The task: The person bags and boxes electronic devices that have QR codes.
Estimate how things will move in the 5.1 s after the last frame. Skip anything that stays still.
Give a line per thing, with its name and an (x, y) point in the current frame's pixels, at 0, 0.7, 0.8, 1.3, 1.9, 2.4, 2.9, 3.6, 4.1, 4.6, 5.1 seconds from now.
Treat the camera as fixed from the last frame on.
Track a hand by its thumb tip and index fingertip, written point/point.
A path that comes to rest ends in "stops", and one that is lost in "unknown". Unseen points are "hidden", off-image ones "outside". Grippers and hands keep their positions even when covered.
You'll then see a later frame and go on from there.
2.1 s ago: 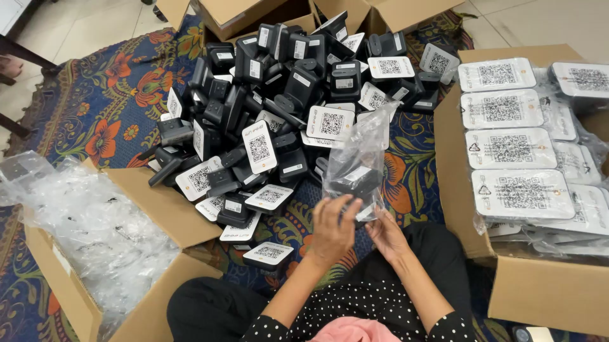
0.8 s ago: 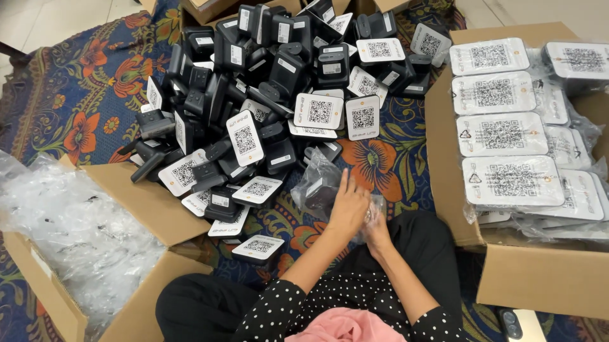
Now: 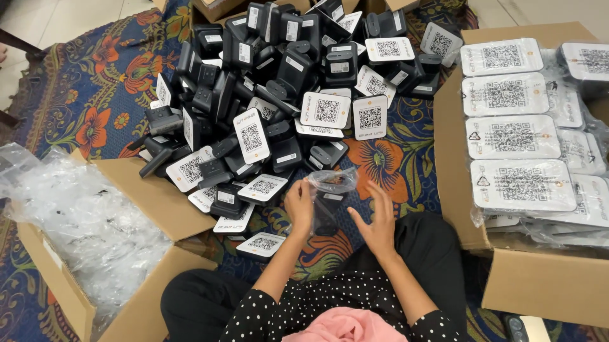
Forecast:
QR code device in clear plastic bag: (328, 207) (339, 217) (336, 215) (327, 217) (314, 225) (303, 226) (332, 202) (531, 174) outside outside outside
left hand: (305, 179)/(312, 185) (319, 189)/(320, 186) (319, 186)/(321, 181) (333, 195)/(325, 193) (333, 220)/(325, 210) (323, 221)/(321, 217) (309, 182)/(315, 185) (494, 153)/(488, 126) (537, 140)/(526, 110) (587, 136)/(590, 110) (575, 138)/(576, 117)
right hand: (351, 208)/(368, 185) (360, 204)/(360, 200) (357, 206)/(355, 196) (342, 229)/(331, 209) (359, 220)/(352, 218) (345, 228)/(344, 212) (344, 215)/(350, 192) (529, 174)/(509, 157) outside outside/(608, 73) (594, 97)/(600, 83)

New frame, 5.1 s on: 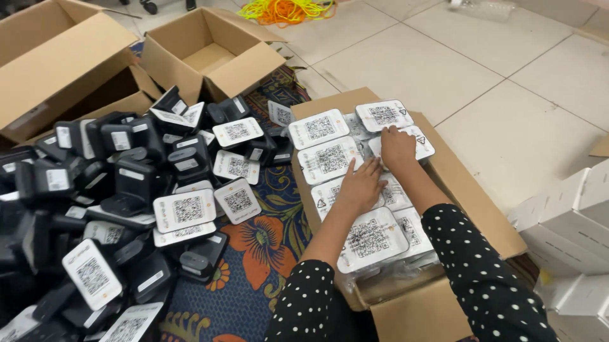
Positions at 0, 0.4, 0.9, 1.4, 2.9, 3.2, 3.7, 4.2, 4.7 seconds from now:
QR code device in clear plastic bag: (403, 145) (370, 145) stops
clear plastic bag: hidden hidden hidden hidden (47, 302) (59, 324) (90, 326) outside outside
left hand: (384, 182)/(380, 165) (225, 231)/(209, 207) outside outside outside outside outside outside outside
right hand: (387, 145)/(387, 134) (260, 212)/(247, 198) outside outside (81, 308)/(94, 299) (131, 267)/(144, 270) (139, 270)/(158, 265) (147, 299)/(144, 327) (129, 315)/(119, 279)

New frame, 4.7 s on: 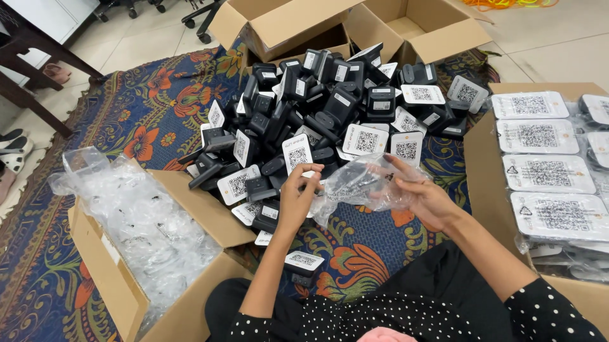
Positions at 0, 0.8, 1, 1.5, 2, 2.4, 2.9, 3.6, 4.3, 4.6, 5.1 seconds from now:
black device with white QR code face: (366, 179) (366, 179) (366, 179) (366, 179) (366, 179) (366, 179) (360, 172) (359, 227) (357, 231) (370, 210) (424, 200)
clear plastic bag: (362, 186) (384, 181) (382, 182) (368, 189) (352, 197) (334, 190) (320, 193) (309, 209) (306, 214) (305, 204) (355, 197)
left hand: (323, 177)/(323, 171) (352, 190)/(349, 182) (336, 182)/(339, 180) (321, 168)/(318, 164) (292, 158)/(289, 158) (285, 168)/(280, 173) (288, 161)/(278, 155) (325, 232)/(326, 222) (331, 230)/(331, 228) (334, 200)/(338, 194) (370, 186)/(377, 179)
right hand: (398, 178)/(384, 156) (399, 186)/(398, 144) (396, 186)/(384, 170) (405, 173)/(385, 165) (382, 196)/(368, 169) (396, 182)/(391, 168) (351, 186)/(359, 170) (362, 221)/(368, 224) (363, 254)/(366, 220) (383, 218)/(371, 215) (428, 225)/(401, 206)

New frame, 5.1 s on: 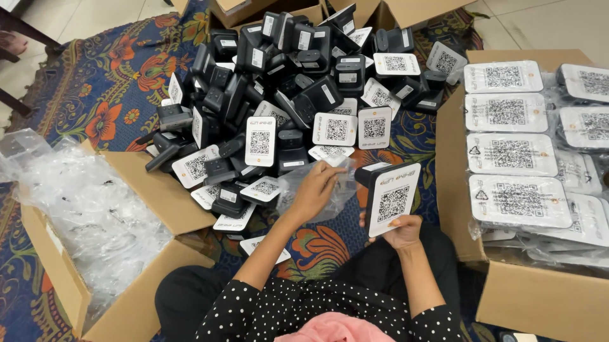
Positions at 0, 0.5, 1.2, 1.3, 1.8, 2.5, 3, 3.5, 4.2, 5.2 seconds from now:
black device with white QR code face: (391, 197) (363, 198) (348, 193) (343, 192) (343, 237) (349, 202) (333, 206) (356, 181) (355, 183) (345, 195)
clear plastic bag: (319, 190) (350, 177) (344, 192) (340, 191) (341, 239) (349, 204) (339, 206) (350, 180) (354, 186) (342, 198)
left hand: (335, 178)/(344, 170) (338, 175)/(348, 164) (347, 222)/(352, 211) (347, 223)/(352, 208) (349, 208)/(351, 195) (320, 201)/(309, 196) (302, 182)/(310, 188) (303, 177)/(320, 179) (331, 188)/(330, 189) (331, 219)/(335, 212)
right hand: (397, 221)/(371, 198) (379, 219)/(361, 204) (359, 209)/(357, 206) (359, 208)/(358, 209) (365, 203)/(348, 203) (379, 195)/(372, 190) (365, 202)/(358, 193) (375, 203)/(370, 184) (360, 208)/(359, 187) (368, 200)/(357, 199)

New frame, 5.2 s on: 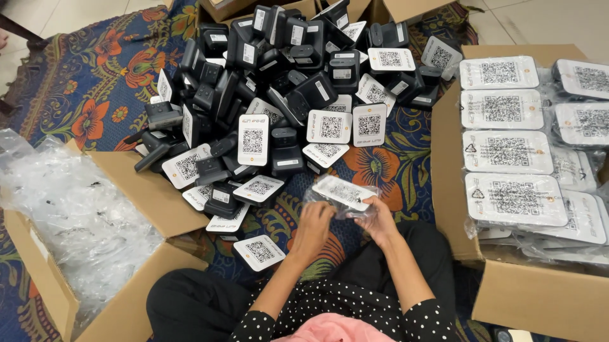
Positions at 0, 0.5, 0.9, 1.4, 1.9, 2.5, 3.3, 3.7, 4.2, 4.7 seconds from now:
black device with white QR code face: (344, 194) (340, 192) (343, 188) (331, 239) (332, 218) (334, 237) (357, 219) (481, 169) (587, 175) (565, 169)
clear plastic bag: (341, 197) (339, 193) (342, 187) (335, 230) (332, 212) (335, 235) (357, 219) (481, 169) (587, 175) (565, 169)
left hand: (329, 219)/(333, 212) (307, 184)/(318, 180) (312, 192)/(322, 192) (336, 205)/(331, 207) (309, 195)/(313, 203) (353, 229)/(344, 210) (364, 187)/(350, 184) (478, 136)/(469, 146) (579, 153)/(563, 152) (559, 158)/(569, 131)
right hand: (366, 198)/(355, 197) (358, 205)/(347, 199) (358, 197)/(355, 193) (344, 206)/(340, 205) (336, 222)/(335, 194) (345, 215)/(344, 204) (363, 214)/(369, 182) (515, 166)/(544, 128) outside outside

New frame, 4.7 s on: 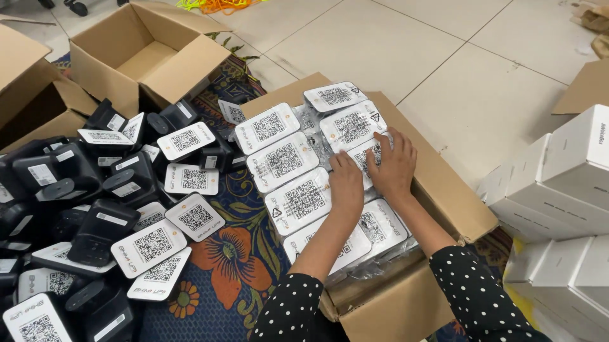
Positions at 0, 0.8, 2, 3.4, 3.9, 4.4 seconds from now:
black device with white QR code face: (371, 160) (396, 150) (396, 150) hidden hidden hidden
clear plastic bag: (371, 160) (396, 152) (396, 152) hidden hidden hidden
black device with white QR code face: (195, 218) (195, 218) (190, 236) outside stops
black device with white QR code face: (148, 247) (148, 247) (166, 261) outside stops
left hand: (347, 174)/(339, 150) (216, 239)/(200, 224) (176, 250)/(168, 243) outside outside outside
right hand: (369, 150)/(377, 133) (237, 218)/(231, 199) (204, 248)/(192, 241) outside outside outside

